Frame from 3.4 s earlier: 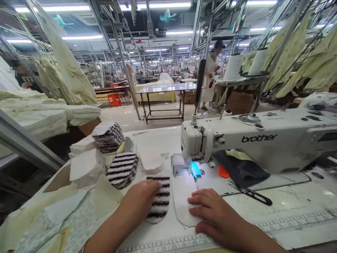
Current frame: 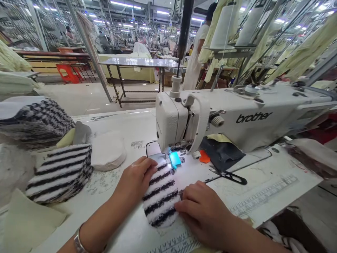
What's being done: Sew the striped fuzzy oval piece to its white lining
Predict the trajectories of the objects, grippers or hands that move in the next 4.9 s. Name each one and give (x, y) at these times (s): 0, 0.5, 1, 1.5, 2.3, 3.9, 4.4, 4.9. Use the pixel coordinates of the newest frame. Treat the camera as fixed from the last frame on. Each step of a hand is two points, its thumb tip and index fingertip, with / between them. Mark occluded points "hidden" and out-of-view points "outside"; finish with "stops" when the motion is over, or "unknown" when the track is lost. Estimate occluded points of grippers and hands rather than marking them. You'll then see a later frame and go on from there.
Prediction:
black-and-white striped fuzzy oval piece: (160, 195) (161, 192) (161, 193) (166, 199) (166, 188) hidden hidden (157, 160)
left hand: (154, 167)/(156, 168) (155, 165)/(156, 167) (155, 166)/(156, 168) (167, 179)/(173, 173) (168, 169)/(175, 166) unknown
right hand: (184, 207)/(177, 210) (186, 207)/(177, 210) (180, 213)/(178, 212) (180, 211)/(179, 215) (180, 200)/(180, 204) (167, 167)/(171, 167) unknown

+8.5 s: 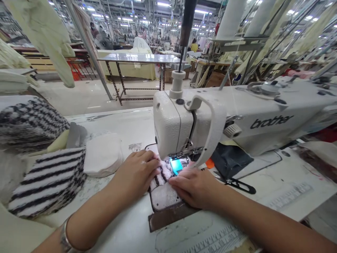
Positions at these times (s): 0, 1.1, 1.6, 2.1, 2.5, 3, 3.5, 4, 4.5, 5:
black-and-white striped fuzzy oval piece: (158, 175) (156, 176) (156, 185) (162, 186) (165, 186) (166, 184) (163, 183) (161, 181) (164, 179) (162, 178)
left hand: (158, 168)/(160, 168) (159, 175)/(170, 176) (163, 174)/(168, 176) (164, 176)/(170, 179) (166, 177)/(174, 175) (176, 209)/(174, 203) (174, 199)/(176, 199) (170, 196)/(175, 195) (172, 191)/(176, 184) (169, 181)/(173, 173)
right hand: (176, 184)/(173, 185) (178, 183)/(175, 184) (181, 181)/(177, 182) (184, 176)/(182, 178) (185, 177)/(183, 178) (187, 205)/(186, 206) (184, 198)/(183, 201) (182, 204)/(177, 188) (177, 203)/(183, 206) (175, 187)/(179, 191)

